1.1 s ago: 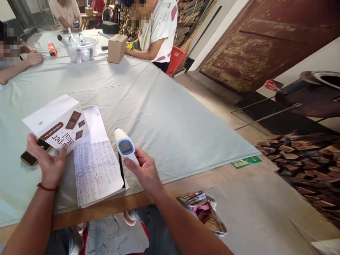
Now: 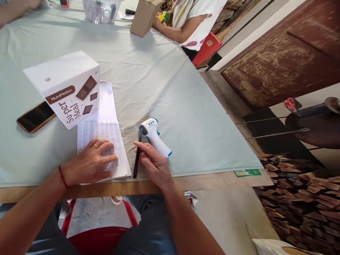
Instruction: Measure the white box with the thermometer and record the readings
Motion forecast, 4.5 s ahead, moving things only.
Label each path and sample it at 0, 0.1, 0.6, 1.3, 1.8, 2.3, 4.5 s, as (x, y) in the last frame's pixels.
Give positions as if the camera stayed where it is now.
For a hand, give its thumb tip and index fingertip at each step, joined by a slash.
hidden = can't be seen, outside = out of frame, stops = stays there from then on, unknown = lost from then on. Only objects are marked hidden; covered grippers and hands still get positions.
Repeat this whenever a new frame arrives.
white and blue infrared thermometer: (154, 136) (154, 136) (154, 136) (154, 136) (154, 136) (154, 136) (145, 129)
black pen: (137, 157) (143, 159) (159, 168) (154, 172) (155, 172) (157, 171) (122, 146)
left hand: (111, 171)/(117, 162) (111, 171)/(118, 164) (111, 171)/(121, 167) (111, 171)/(120, 166) (112, 170)/(121, 167) (112, 170)/(120, 167) (70, 118)/(46, 96)
right hand: (139, 155)/(131, 144) (138, 158)/(138, 148) (130, 165)/(131, 165) (130, 167)/(129, 170) (130, 167)/(130, 171) (131, 167)/(131, 171) (144, 138)/(149, 130)

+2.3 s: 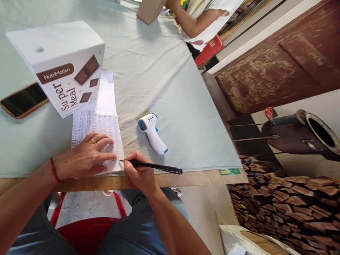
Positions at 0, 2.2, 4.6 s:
white Super Meal box: (62, 67) (58, 68) (54, 69)
white and blue infrared thermometer: (151, 132) (142, 124) (146, 124)
black pen: (151, 166) (118, 139) (118, 139)
left hand: (107, 164)/(115, 161) (64, 105)/(35, 75) unknown
right hand: (126, 161)/(126, 165) (140, 133)/(146, 125) (142, 132)/(148, 125)

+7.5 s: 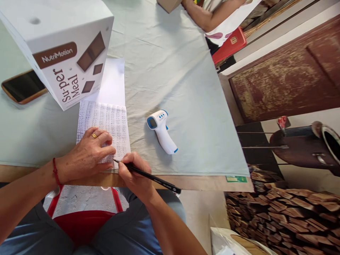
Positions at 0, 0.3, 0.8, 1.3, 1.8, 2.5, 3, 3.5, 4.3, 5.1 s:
white Super Meal box: (62, 48) (62, 48) (62, 48) (62, 48) (62, 48) (46, 43) (36, 40) (91, 86) (90, 84) (60, 47)
white and blue infrared thermometer: (161, 130) (161, 130) (161, 130) (161, 130) (161, 130) (161, 130) (152, 119) (120, 126) (116, 127) (180, 122)
black pen: (148, 176) (148, 175) (149, 176) (150, 175) (152, 174) (141, 126) stops
right hand: (122, 162)/(124, 169) (122, 163)/(125, 168) (124, 163)/(126, 168) (124, 162)/(126, 167) (124, 162)/(127, 168) (143, 131)/(144, 117) (142, 129)/(135, 129) (115, 134)/(111, 139) (112, 139)/(106, 134) (166, 124)/(156, 126)

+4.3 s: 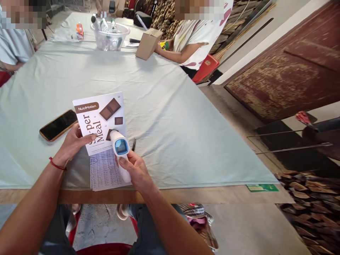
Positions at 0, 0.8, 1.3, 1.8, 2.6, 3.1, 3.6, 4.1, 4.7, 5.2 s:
white Super Meal box: (100, 122) (81, 106) (86, 108) stops
white and blue infrared thermometer: (121, 150) (168, 141) (160, 142) (160, 150) stops
black pen: (133, 145) (133, 145) (133, 145) (129, 163) (160, 180) (155, 184) (157, 185) (159, 185) (161, 186) (165, 185)
left hand: (100, 136)/(94, 128) (89, 126)/(76, 111) (114, 156)/(117, 149) (119, 174)/(123, 169) (122, 179)/(127, 175) stops
right hand: (119, 158)/(115, 156) (160, 143)/(155, 145) (157, 146)/(164, 139) (141, 157)/(134, 156) (139, 177)/(140, 177) (136, 179)/(136, 181) (136, 180)/(136, 182) (137, 179)/(138, 182) stops

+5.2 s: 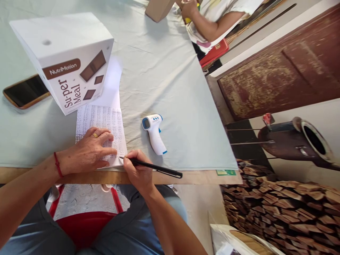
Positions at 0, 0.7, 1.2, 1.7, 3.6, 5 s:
white Super Meal box: (66, 62) (66, 62) (63, 66) (86, 95) (54, 58) (54, 58)
white and blue infrared thermometer: (154, 132) (154, 132) (150, 126) (132, 131) (151, 123) (154, 132)
black pen: (151, 166) (139, 155) (121, 141) (121, 141) (121, 141) (159, 168)
left hand: (109, 158)/(113, 156) (110, 156)/(114, 151) (81, 122)/(82, 115) (83, 104)/(69, 95) (83, 112)/(73, 88) (118, 157)/(117, 148)
right hand: (126, 159)/(126, 162) (136, 142)/(129, 136) (145, 134)/(154, 124) (127, 141)/(119, 148) (145, 131)/(153, 124) (140, 153)/(135, 149)

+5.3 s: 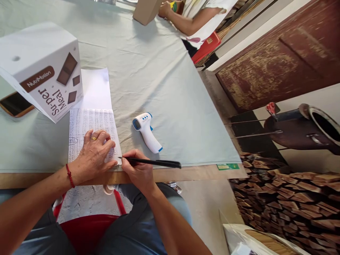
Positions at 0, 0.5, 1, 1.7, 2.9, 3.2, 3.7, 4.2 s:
black pen: (150, 161) (144, 165) (144, 165) (145, 165) (148, 166) (148, 165) (135, 156) (117, 139)
left hand: (113, 159)/(112, 150) (113, 157)/(112, 150) (113, 157)/(111, 150) (113, 157)/(112, 150) (113, 158)/(113, 151) (113, 158)/(113, 151) (112, 159)/(112, 149) (89, 151)/(87, 143)
right hand: (123, 158)/(122, 160) (121, 158)/(118, 162) (121, 159)/(119, 163) (122, 159)/(120, 162) (124, 159)/(122, 162) (124, 158)/(122, 161) (131, 141)/(121, 136) (140, 132)/(150, 121)

